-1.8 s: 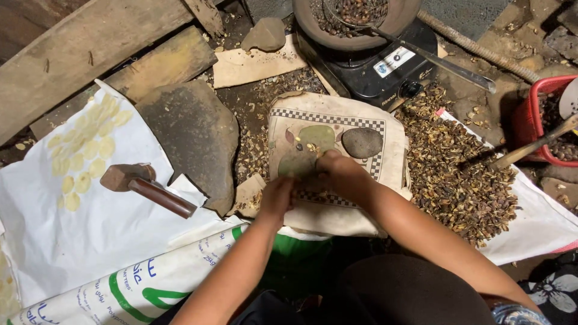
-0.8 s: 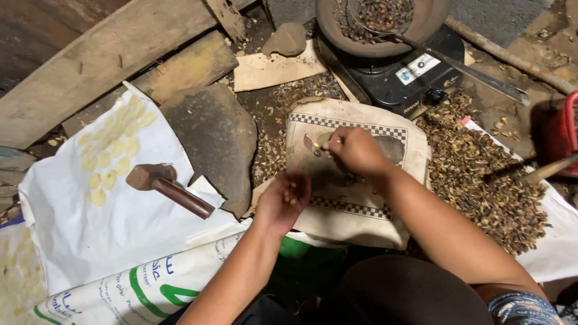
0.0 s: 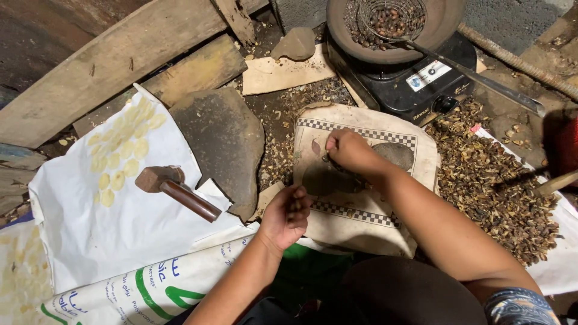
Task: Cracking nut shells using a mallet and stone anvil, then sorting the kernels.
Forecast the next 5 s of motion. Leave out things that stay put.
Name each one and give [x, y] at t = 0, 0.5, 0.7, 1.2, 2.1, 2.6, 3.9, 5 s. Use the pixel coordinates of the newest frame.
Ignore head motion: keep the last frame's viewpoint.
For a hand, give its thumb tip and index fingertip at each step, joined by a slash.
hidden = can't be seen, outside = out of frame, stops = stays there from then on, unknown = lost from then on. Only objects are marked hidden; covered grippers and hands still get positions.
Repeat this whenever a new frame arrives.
metal mallet with dark brown handle: [169, 187] [169, 187] [169, 187] [165, 186] [152, 155] [145, 152] [125, 172] [142, 167]
handful of pale nut kernels: [296, 206] [301, 201] [282, 173] [222, 174] [136, 177] hidden hidden hidden
left hand: [293, 186]/[297, 194] [298, 182]/[297, 187] [285, 158]/[295, 152] [92, 189]/[107, 188] [138, 176]/[132, 171] [142, 167]/[140, 167] [125, 190]/[122, 187] [118, 203]/[111, 198]
right hand: [332, 151]/[330, 152] [301, 185]/[300, 178] [305, 161]/[307, 143] [171, 200]/[184, 183] [153, 163]/[169, 152] [145, 158]/[165, 151] [124, 178]/[147, 174] [142, 175]/[158, 165]

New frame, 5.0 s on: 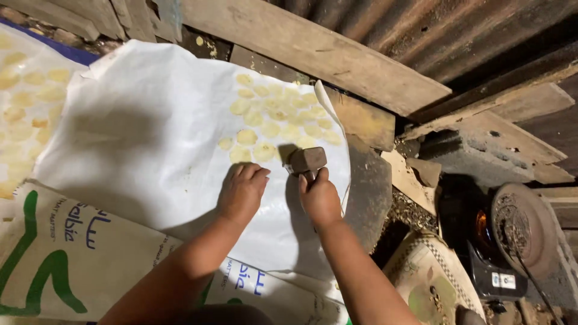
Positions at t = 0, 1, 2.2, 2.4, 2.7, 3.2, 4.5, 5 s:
metal mallet with dark brown handle: [310, 169] [292, 179] [292, 181] [296, 161] [290, 162] [268, 174] [331, 232] [331, 232]
small bunch of cracked shell pieces: [435, 298] [435, 298] [435, 298] [435, 298] hidden hidden hidden outside
left hand: [267, 180]/[268, 171] [255, 179]/[258, 173] [235, 193]/[238, 186] [233, 189]/[238, 181] [248, 177]/[249, 157] [227, 176]/[227, 163] unknown
right hand: [304, 174]/[317, 176] [287, 185]/[303, 187] [290, 189]/[305, 186] [290, 175]/[306, 175] [286, 172]/[297, 180] [265, 184]/[282, 182] [458, 297]/[465, 295] outside/[445, 321]

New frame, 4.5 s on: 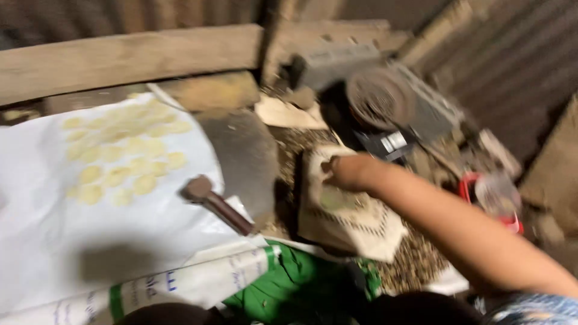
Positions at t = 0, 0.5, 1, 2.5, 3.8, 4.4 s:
wire strainer with long metal handle: [396, 125] [396, 125] [396, 125] [385, 114] [381, 106] [380, 112]
perforated skimmer with wooden handle: [492, 203] [492, 203] [498, 206] [406, 120] [421, 103] [414, 112]
right hand: [321, 183]/[333, 178] [350, 211]/[350, 203] [486, 205]/[502, 212] [412, 148]/[410, 143] [426, 146]/[428, 136] [425, 152]/[425, 143]

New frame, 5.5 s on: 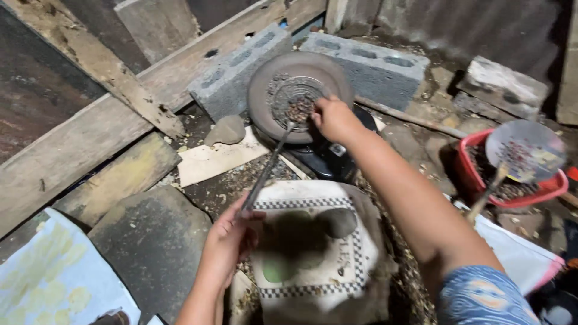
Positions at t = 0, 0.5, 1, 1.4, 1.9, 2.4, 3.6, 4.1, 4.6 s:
round dark gray stone: [336, 223] [336, 223] [336, 223] [332, 220] [344, 247] [317, 251] [316, 248] [322, 245] [307, 232]
left hand: [244, 216]/[249, 195] [240, 226]/[245, 205] [278, 237]/[300, 228] [313, 247]/[312, 246] [309, 257]/[308, 251] [302, 257]/[302, 250] [305, 255]/[303, 249] [298, 251]/[295, 246] [290, 253]/[289, 244]
right hand: [317, 117]/[320, 111] [294, 111]/[292, 103] [302, 134]/[298, 151] [330, 242]/[322, 216] [342, 265]/[347, 240] [316, 266]/[313, 242] [317, 264]/[314, 239] [321, 256]/[324, 235] [303, 245]/[303, 222]

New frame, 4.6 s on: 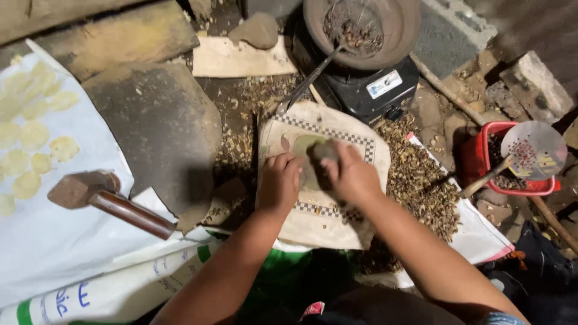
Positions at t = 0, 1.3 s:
round dark gray stone: [325, 153] [317, 165]
right hand: [323, 162]/[328, 141] [319, 176]/[319, 156]

